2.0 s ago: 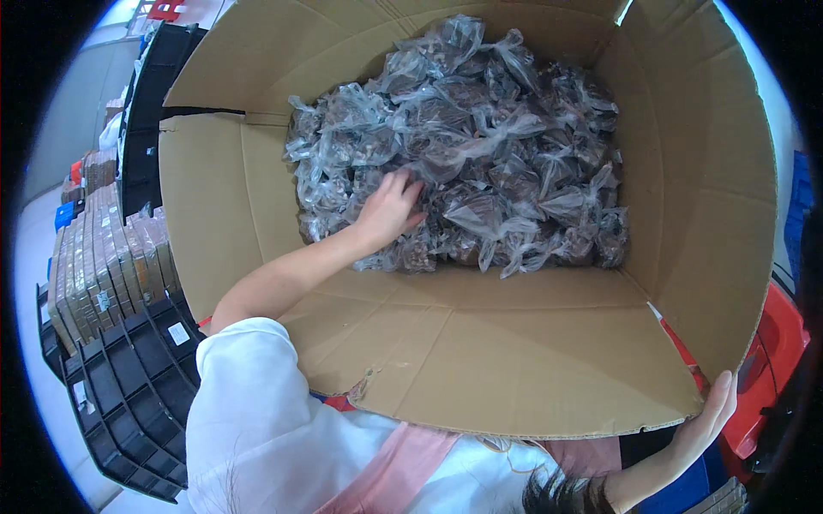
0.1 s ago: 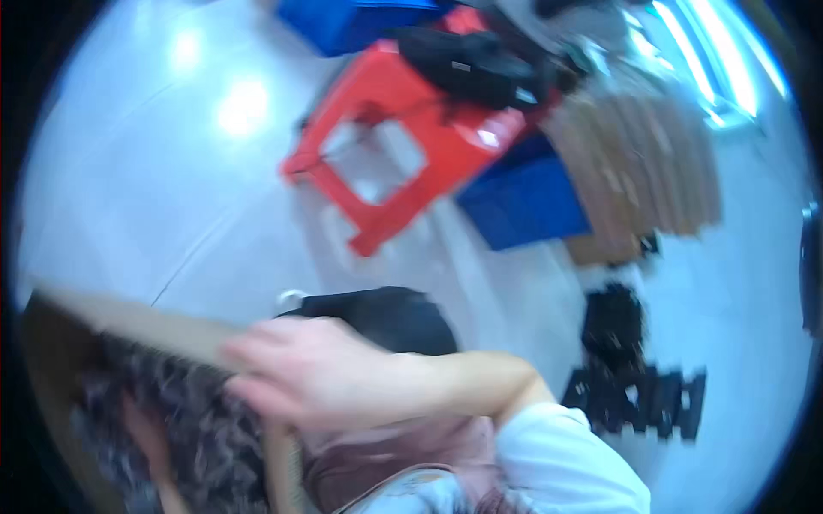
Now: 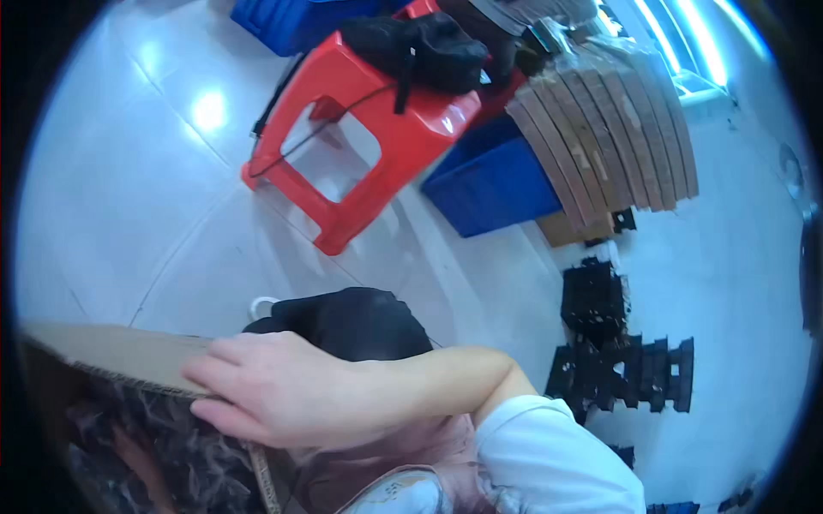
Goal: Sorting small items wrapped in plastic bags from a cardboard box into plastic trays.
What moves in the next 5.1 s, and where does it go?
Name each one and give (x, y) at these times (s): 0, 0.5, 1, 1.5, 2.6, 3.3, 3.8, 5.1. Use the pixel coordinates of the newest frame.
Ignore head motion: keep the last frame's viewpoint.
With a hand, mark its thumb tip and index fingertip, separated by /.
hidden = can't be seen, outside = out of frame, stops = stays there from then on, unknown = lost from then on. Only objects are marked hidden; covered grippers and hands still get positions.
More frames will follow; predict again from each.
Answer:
small knotted clear bag of brown parts: hidden hidden hidden hidden (82, 402) (95, 369) (97, 362) (98, 396)
left hand: (131, 427)/(111, 412) (142, 436)/(119, 414) (130, 411)/(105, 397) (128, 391)/(100, 372) (91, 424)/(65, 413) (97, 371)/(78, 367) (98, 364)/(82, 363) (111, 422)/(93, 409)
right hand: (222, 412)/(210, 370) (231, 431)/(206, 377) (222, 398)/(190, 358) (191, 371)/(167, 336) (183, 363)/(165, 325) (181, 376)/(164, 333) stops

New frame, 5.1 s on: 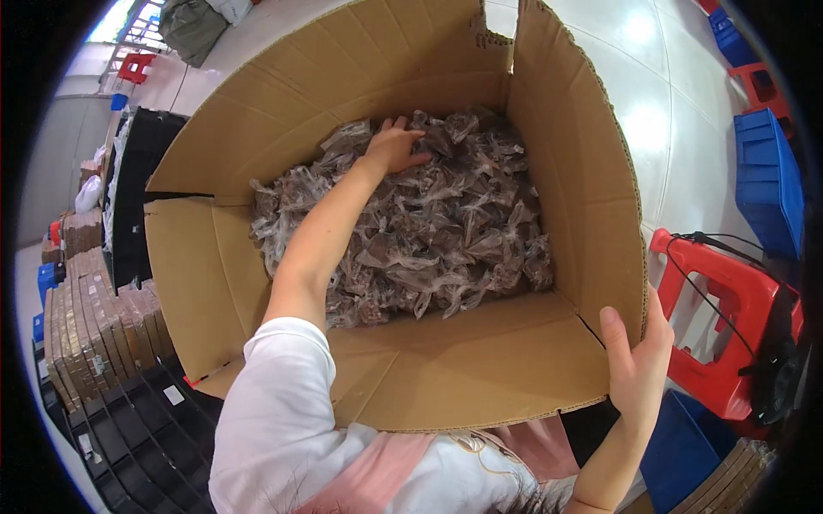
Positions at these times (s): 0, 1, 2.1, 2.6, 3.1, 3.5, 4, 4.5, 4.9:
small knotted clear bag of brown parts: (347, 139) (347, 139) (347, 139) (347, 139) (347, 139) (347, 139) (347, 139) (361, 142) (347, 122)
small knotted clear bag of brown parts: (428, 132) (416, 118) hidden hidden hidden hidden hidden hidden hidden
left hand: (418, 153)/(418, 130) (413, 119)/(410, 106) (505, 115)/(504, 110) (401, 137)/(395, 134) (407, 139)/(411, 127) (398, 142)/(402, 136) (438, 147)/(420, 144) (359, 149)/(364, 127) (352, 133)/(345, 114)

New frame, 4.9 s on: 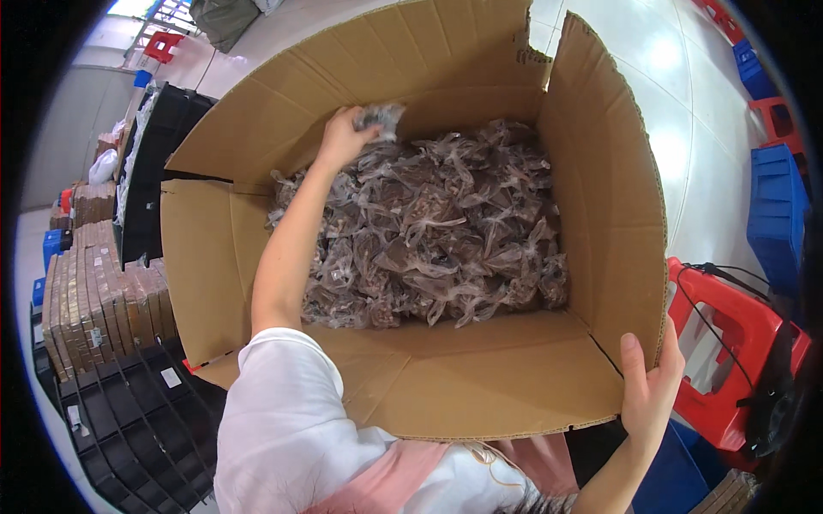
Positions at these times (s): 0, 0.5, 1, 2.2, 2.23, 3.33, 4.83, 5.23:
small knotted clear bag of brown parts: (378, 122) (387, 133) (398, 137) (398, 131) (403, 130) hidden (422, 141) (423, 142)
left hand: (379, 134)/(374, 113) (385, 139)/(386, 121) (390, 150)/(402, 117) (387, 146)/(384, 127) (389, 145)/(387, 126) (451, 143)/(450, 142) (406, 156)/(399, 141) (422, 153)/(429, 137)
right hand: (637, 334)/(647, 308) (637, 332)/(646, 307) (637, 333)/(647, 306) (441, 152)/(445, 147) (439, 146)/(442, 140) (444, 169)/(450, 162) (438, 156)/(444, 150) (446, 164)/(443, 159)

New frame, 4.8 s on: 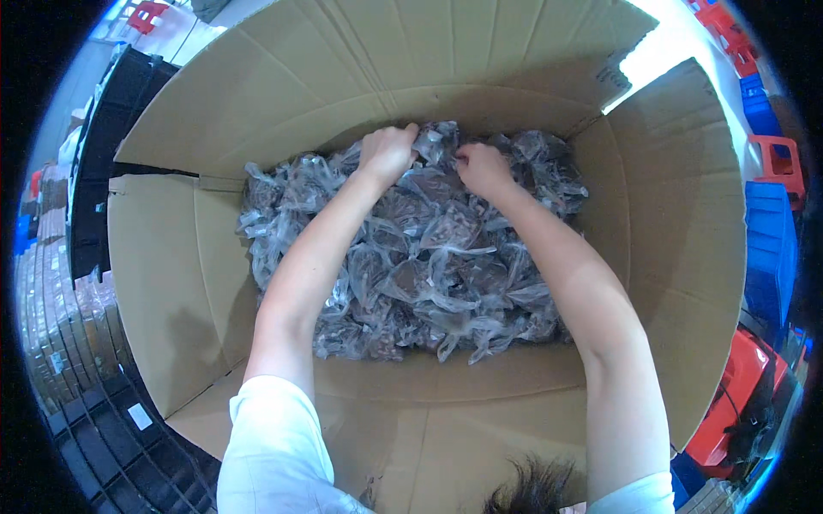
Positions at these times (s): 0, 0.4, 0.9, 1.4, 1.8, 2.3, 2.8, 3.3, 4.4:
small knotted clear bag of brown parts: hidden hidden hidden (550, 241) (535, 235) (566, 230) (546, 242) (554, 226) (537, 242)
left hand: (414, 156)/(407, 138) (438, 157)/(449, 138) (425, 145)/(425, 125) (370, 184)/(361, 150) (343, 184)/(339, 166) (334, 198)/(318, 170) (324, 189)/(296, 167) (328, 192)/(299, 172) (334, 199)/(309, 171)
right hand: (454, 161)/(459, 153) (462, 171)/(457, 164) (426, 212)/(438, 173) (462, 236)/(478, 198) (531, 216)/(540, 220) (554, 205)/(564, 211) (519, 246)/(526, 219) (561, 232)/(558, 213) (539, 243)/(548, 215)

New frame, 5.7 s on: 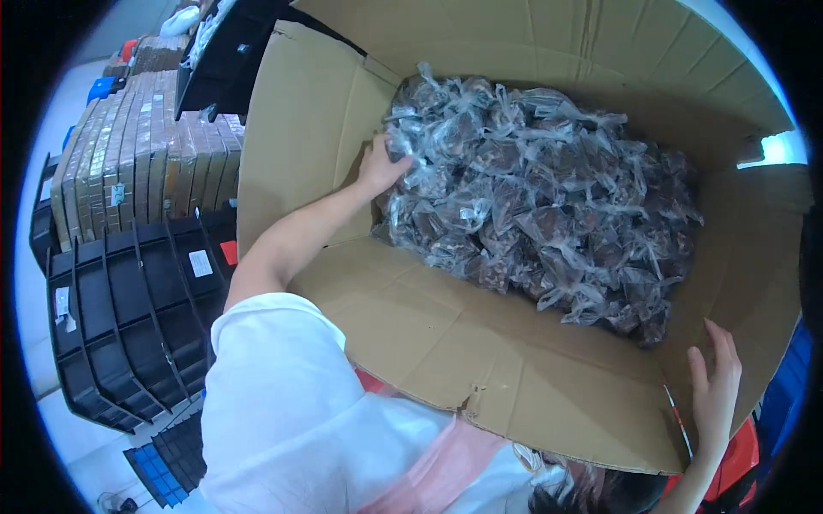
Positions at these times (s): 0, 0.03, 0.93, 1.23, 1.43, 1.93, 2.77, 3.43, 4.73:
small knotted clear bag of brown parts: (400, 144) (399, 144) (391, 129) (393, 134) stops
left hand: (407, 162)/(387, 133) (407, 160)/(385, 133) (381, 137)/(375, 122) (399, 144)/(384, 131) (401, 142)/(396, 130) (430, 147)/(405, 125) (580, 190)/(603, 151) (570, 197)/(582, 176) (558, 165)/(579, 144)
right hand: (700, 355)/(711, 325) (699, 352)/(711, 323) (687, 365)/(701, 331) (684, 367)/(697, 333) (682, 372)/(697, 338) (691, 371)/(708, 340) (686, 369)/(701, 336) (695, 368)/(714, 334) (697, 368)/(717, 332)

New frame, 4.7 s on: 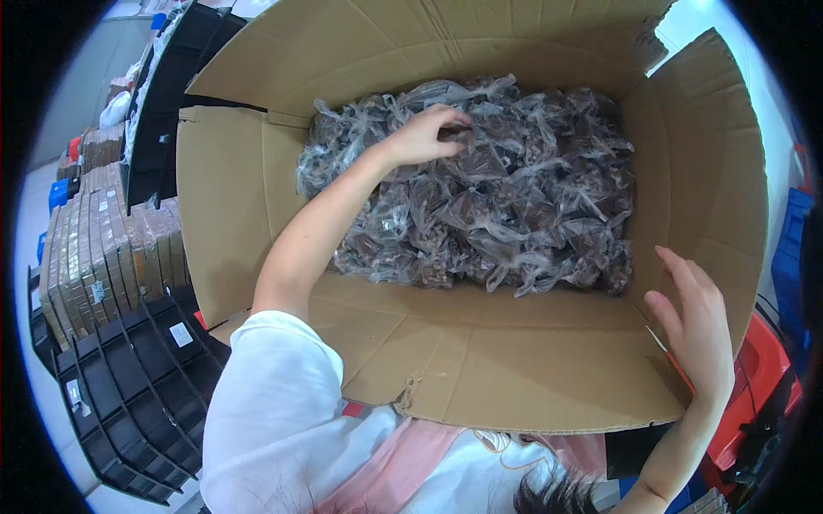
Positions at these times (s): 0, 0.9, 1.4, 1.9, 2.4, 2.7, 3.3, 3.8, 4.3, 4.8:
left hand: (457, 151)/(473, 123) (375, 154)/(389, 117) (316, 246)/(343, 230) (348, 279)/(347, 250) (325, 260)/(329, 243) (345, 279)/(342, 248) (334, 268)/(338, 252) (338, 268)/(339, 250) (356, 272)/(363, 254) (362, 267)/(368, 240)
right hand: (660, 297)/(670, 251) (666, 297)/(674, 252) (669, 292)/(670, 247) (673, 290)/(674, 244) (674, 290)/(674, 244) (675, 288)/(675, 243) (673, 286)/(672, 243) (674, 287)/(672, 245) (674, 287)/(673, 244) (674, 278)/(678, 235)

